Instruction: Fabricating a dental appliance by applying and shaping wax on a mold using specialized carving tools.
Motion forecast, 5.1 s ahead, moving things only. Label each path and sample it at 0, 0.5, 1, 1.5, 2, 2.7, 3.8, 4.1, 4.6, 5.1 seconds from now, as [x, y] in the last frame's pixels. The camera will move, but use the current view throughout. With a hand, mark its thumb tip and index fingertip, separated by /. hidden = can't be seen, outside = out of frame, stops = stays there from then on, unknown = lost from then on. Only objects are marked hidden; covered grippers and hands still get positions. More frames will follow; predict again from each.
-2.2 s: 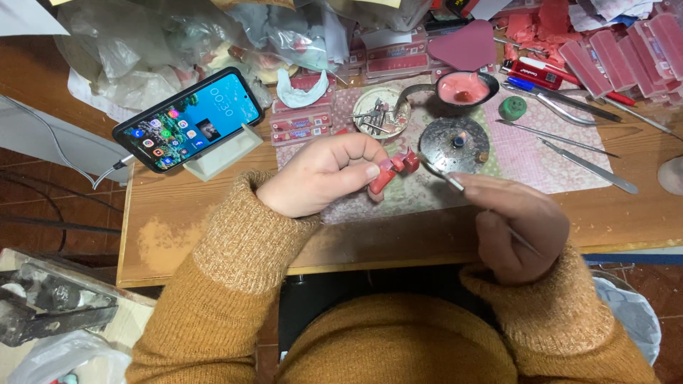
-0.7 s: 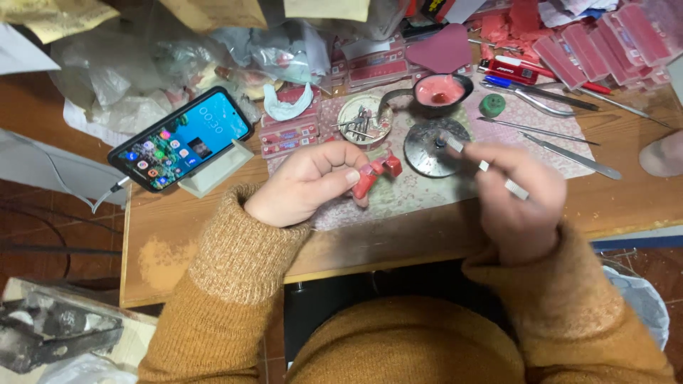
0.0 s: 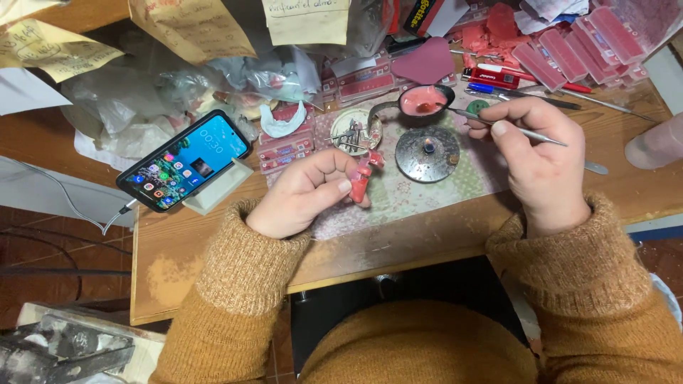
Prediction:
pink and red wax denture base: [364, 177] [369, 174] [374, 176] [364, 207] [371, 197] [372, 158] [376, 162] [378, 161] [384, 168] [388, 176]
metal wax carving spatula: [506, 126] [481, 156] [484, 159] [484, 159] [486, 159] [485, 159] [487, 158] [488, 159] [458, 193] [466, 191]
left hand: [348, 185]/[361, 177] [353, 191]/[362, 182] [355, 197]/[355, 187] [348, 224]/[343, 218] [366, 207]/[358, 208] [361, 177]/[362, 168] [364, 181]/[366, 171] [364, 182]/[368, 171] [367, 189]/[368, 179] [369, 191]/[372, 183]
right hand: [498, 124]/[487, 119] [491, 144]/[464, 144] [478, 153]/[468, 151] [482, 149]/[470, 148] [486, 149]/[473, 149] [483, 149]/[466, 147] [487, 147]/[470, 148] [487, 147]/[470, 146] [466, 191]/[444, 197] [470, 186]/[450, 195]

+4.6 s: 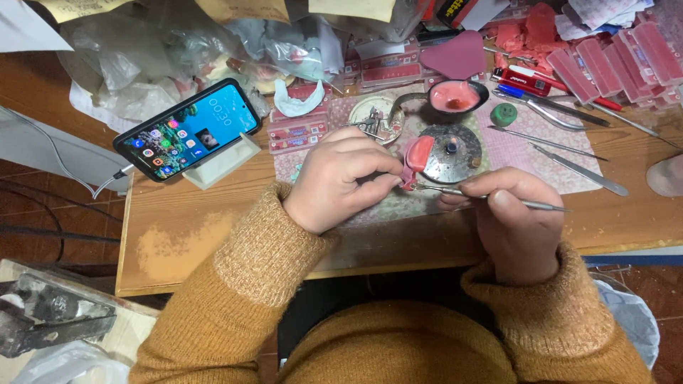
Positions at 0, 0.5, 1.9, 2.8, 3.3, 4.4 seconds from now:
pink and red wax denture base: [416, 161] [420, 170] [409, 146] [412, 152] stops
metal wax carving spatula: [489, 197] [497, 195] [540, 134] [496, 182] [497, 179] [494, 185]
left hand: [395, 181]/[398, 171] [396, 184]/[402, 176] [390, 168]/[391, 160] [392, 174]/[393, 164] stops
right hand: [500, 196]/[472, 199] [503, 191]/[479, 198] [565, 122]/[530, 127] [507, 182]/[485, 185] [516, 171]/[489, 179] [509, 180]/[484, 186]

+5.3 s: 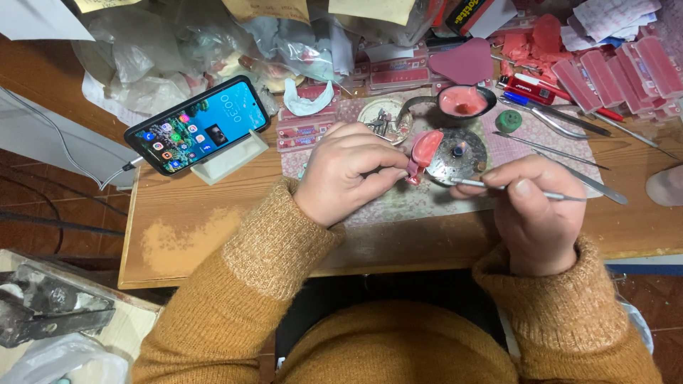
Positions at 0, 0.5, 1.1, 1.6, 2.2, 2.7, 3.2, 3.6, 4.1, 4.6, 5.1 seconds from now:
pink and red wax denture base: [423, 155] [422, 154] [418, 151] [412, 141] [414, 147] [419, 168] [423, 164] [422, 162] [422, 158] [410, 134] [409, 138]
metal wax carving spatula: [504, 189] [498, 192] [525, 166] [557, 126] [578, 149] [562, 162] [510, 199] [506, 202] [490, 203] [567, 118] [572, 120]
left hand: [399, 175]/[403, 165] [400, 175]/[404, 165] [399, 172]/[398, 162] [395, 164]/[396, 156] [395, 167]/[398, 157] [395, 180]/[400, 170] [398, 182]/[401, 174] [396, 179]/[399, 172] [396, 179]/[399, 170] [393, 160]/[392, 150] [392, 158]/[393, 148]
right hand: [521, 184]/[493, 189] [514, 191]/[488, 196] [535, 160]/[509, 156] [555, 118]/[539, 119] [597, 145]/[571, 147] [582, 165]/[552, 163] [531, 200]/[496, 200] [524, 203]/[491, 202] [509, 202]/[478, 204] [564, 110]/[547, 105] [585, 115]/[565, 110]

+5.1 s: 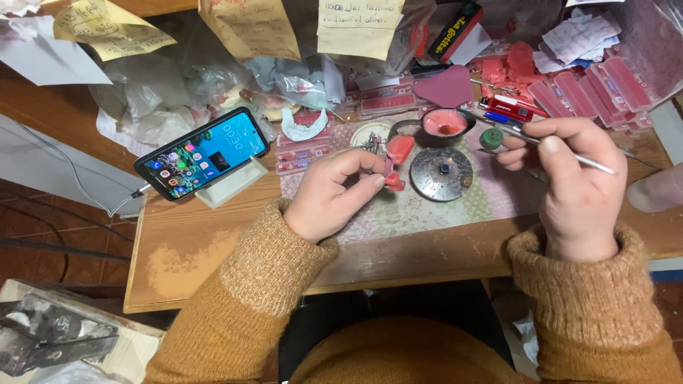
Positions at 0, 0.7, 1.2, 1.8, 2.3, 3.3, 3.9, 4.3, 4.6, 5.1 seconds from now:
pink and red wax denture base: [396, 162] [415, 210] [405, 198] [392, 180] [404, 175] [396, 180] stops
metal wax carving spatula: [537, 142] [466, 180] [454, 196] [494, 183] [504, 186] stops
left hand: [382, 181]/[382, 172] [392, 217]/[403, 214] [391, 202]/[392, 180] [387, 169]/[395, 145] [391, 169]/[398, 149] [382, 171]/[396, 150] stops
right hand: [547, 138]/[530, 134] [445, 215]/[460, 196] [421, 216]/[441, 194] [502, 175]/[482, 171] [495, 181]/[491, 174] [508, 177]/[492, 175] stops

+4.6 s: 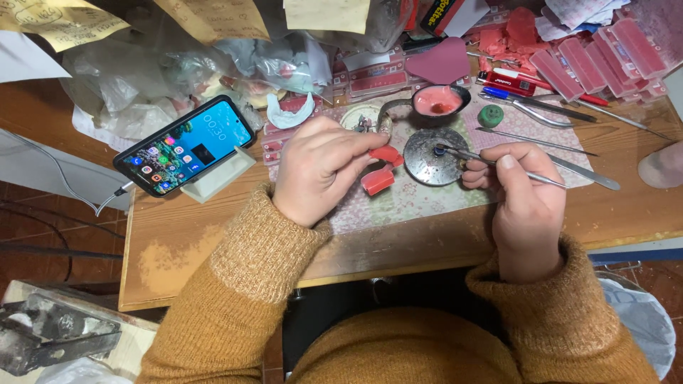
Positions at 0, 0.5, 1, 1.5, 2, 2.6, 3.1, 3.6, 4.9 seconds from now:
metal wax carving spatula: [502, 166] [502, 164] [475, 179] [476, 180] [481, 183] [473, 199] [469, 206] [469, 198] [503, 165]
left hand: [371, 160]/[381, 138] [371, 158]/[381, 138] [380, 170]/[389, 152] [377, 167]/[388, 150] [378, 168]/[387, 150] [376, 166]/[387, 149] [375, 165]/[388, 150] [375, 164]/[386, 151] [370, 165]/[369, 149]
right hand: [506, 158]/[490, 154] [510, 157]/[494, 151] [482, 172]/[466, 173] [482, 175]/[464, 175] [485, 179]/[472, 183] [469, 193]/[456, 187] [465, 201]/[456, 194] [471, 196]/[458, 188] [508, 152]/[485, 151]

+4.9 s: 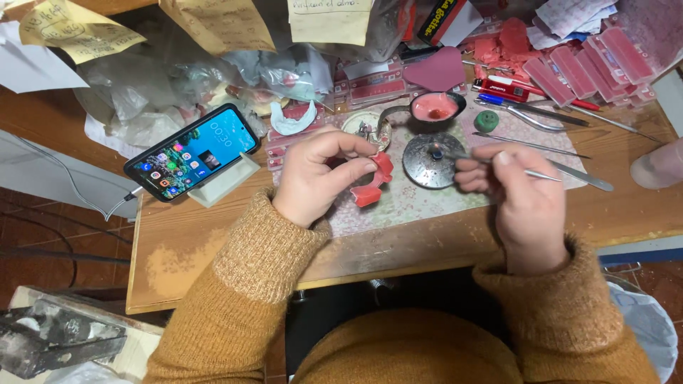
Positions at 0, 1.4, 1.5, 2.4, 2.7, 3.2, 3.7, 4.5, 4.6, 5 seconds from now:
pink and red wax denture base: [374, 180] [373, 186] [374, 186] [381, 192] [381, 193] [382, 195] [382, 201] stops
metal wax carving spatula: [498, 166] [497, 164] [498, 164] [499, 166] [499, 167] [498, 171] [463, 199] stops
left hand: [370, 166]/[369, 152] [371, 169]/[377, 160] [370, 167]/[376, 158] [376, 177]/[378, 169] [377, 177]/[377, 170] [378, 181]/[377, 174] [382, 186]/[381, 177] stops
right hand: [503, 154]/[481, 153] [499, 153]/[482, 154] [499, 154]/[482, 154] [498, 158]/[482, 154] [497, 158]/[483, 155] [495, 163]/[479, 161] [469, 199]/[446, 192] [462, 201]/[442, 194] [461, 202]/[442, 195] [469, 200]/[450, 199]

